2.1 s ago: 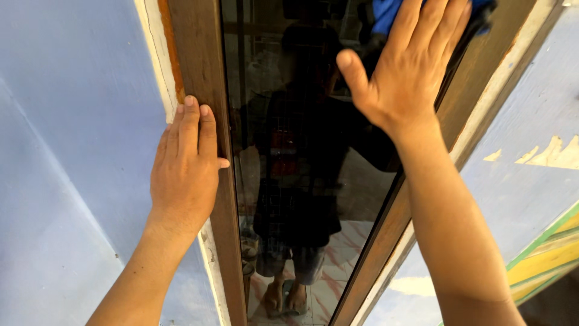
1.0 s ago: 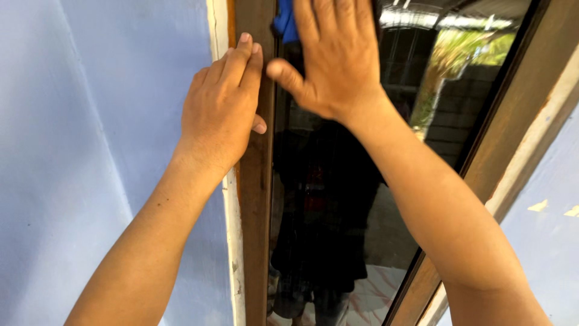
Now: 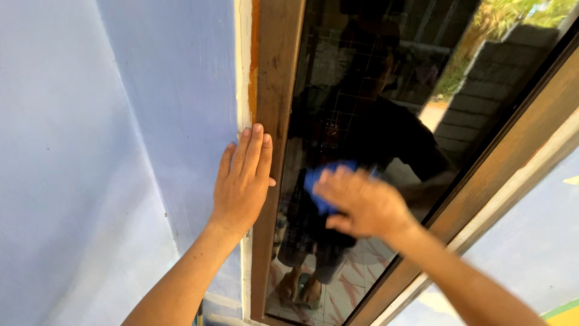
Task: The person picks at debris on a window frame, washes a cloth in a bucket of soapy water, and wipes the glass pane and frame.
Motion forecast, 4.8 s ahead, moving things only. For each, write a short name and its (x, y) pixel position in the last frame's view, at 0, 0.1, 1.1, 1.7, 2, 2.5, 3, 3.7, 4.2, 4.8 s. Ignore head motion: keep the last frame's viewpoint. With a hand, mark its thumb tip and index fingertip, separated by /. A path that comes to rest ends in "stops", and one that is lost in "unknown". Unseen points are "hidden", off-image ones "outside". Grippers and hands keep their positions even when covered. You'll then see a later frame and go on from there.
blue cloth with black trim: (337, 184) (372, 109) (371, 247) (428, 162) (471, 113) outside (393, 154) (304, 242) (409, 73) (323, 274)
left hand: (275, 177)/(266, 135) (273, 176)/(264, 135) (269, 178)/(259, 138) (296, 107)/(261, 64) (309, 49)/outside (301, 27)/outside (293, 47)/(298, 3) (295, 152)/(287, 109) (278, 165)/(272, 133) (274, 165)/(269, 135)
right hand: (329, 222)/(318, 187) (342, 155)/(345, 104) (332, 252)/(370, 241) (375, 152)/(441, 157) (399, 103)/(486, 99) outside unknown

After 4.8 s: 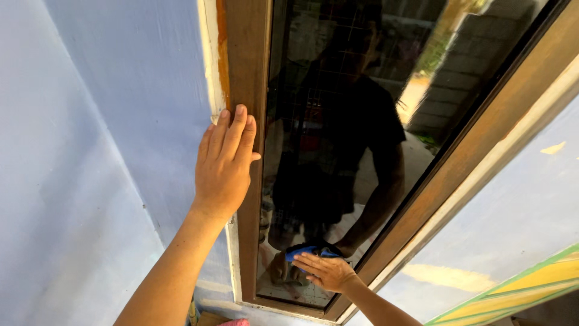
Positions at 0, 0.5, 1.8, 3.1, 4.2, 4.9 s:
blue cloth with black trim: (312, 255) (418, 114) (398, 169) outside outside hidden
left hand: (257, 149)/(250, 116) (257, 149)/(249, 116) (256, 149)/(247, 116) (273, 17)/(258, 18) outside outside
right hand: (307, 276)/(294, 259) (356, 133)/(421, 107) (348, 174)/(407, 160) outside outside unknown

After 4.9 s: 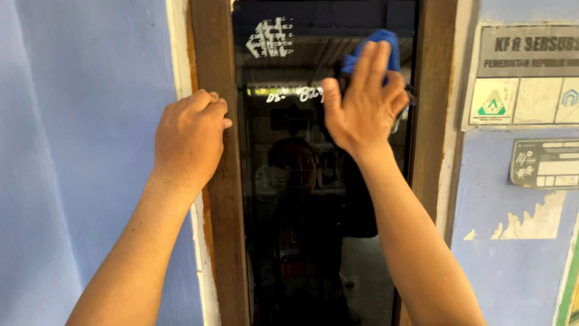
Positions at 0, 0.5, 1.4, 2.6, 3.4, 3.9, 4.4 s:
blue cloth with black trim: (375, 65) (277, 189) (284, 294) outside (348, 293) outside (364, 253)
left hand: (227, 118)/(224, 110) (239, 180)/(235, 157) (248, 273)/(241, 247) (246, 306)/(232, 279) (240, 309)/(228, 282) (238, 306)/(224, 282) (242, 304)/(231, 282)
right hand: (322, 86)/(366, 48) (248, 255)/(260, 188) outside/(268, 296) outside (309, 317)/(351, 290) outside (324, 270)/(369, 246)

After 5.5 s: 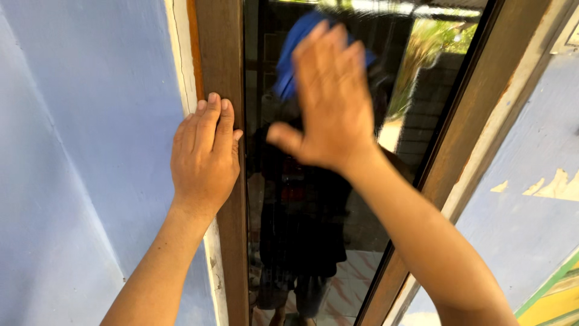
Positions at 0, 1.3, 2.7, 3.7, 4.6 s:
blue cloth with black trim: (318, 54) (294, 305) (307, 309) (353, 276) (346, 215)
left hand: (237, 127)/(227, 103) (248, 238)/(239, 215) (282, 294)/(268, 270) (354, 288)/(352, 285) (233, 206)/(217, 184)
right hand: (276, 132)/(314, 57) (297, 316)/(281, 301) (331, 289)/(325, 281) (320, 316)/(340, 301) (329, 221)/(348, 200)

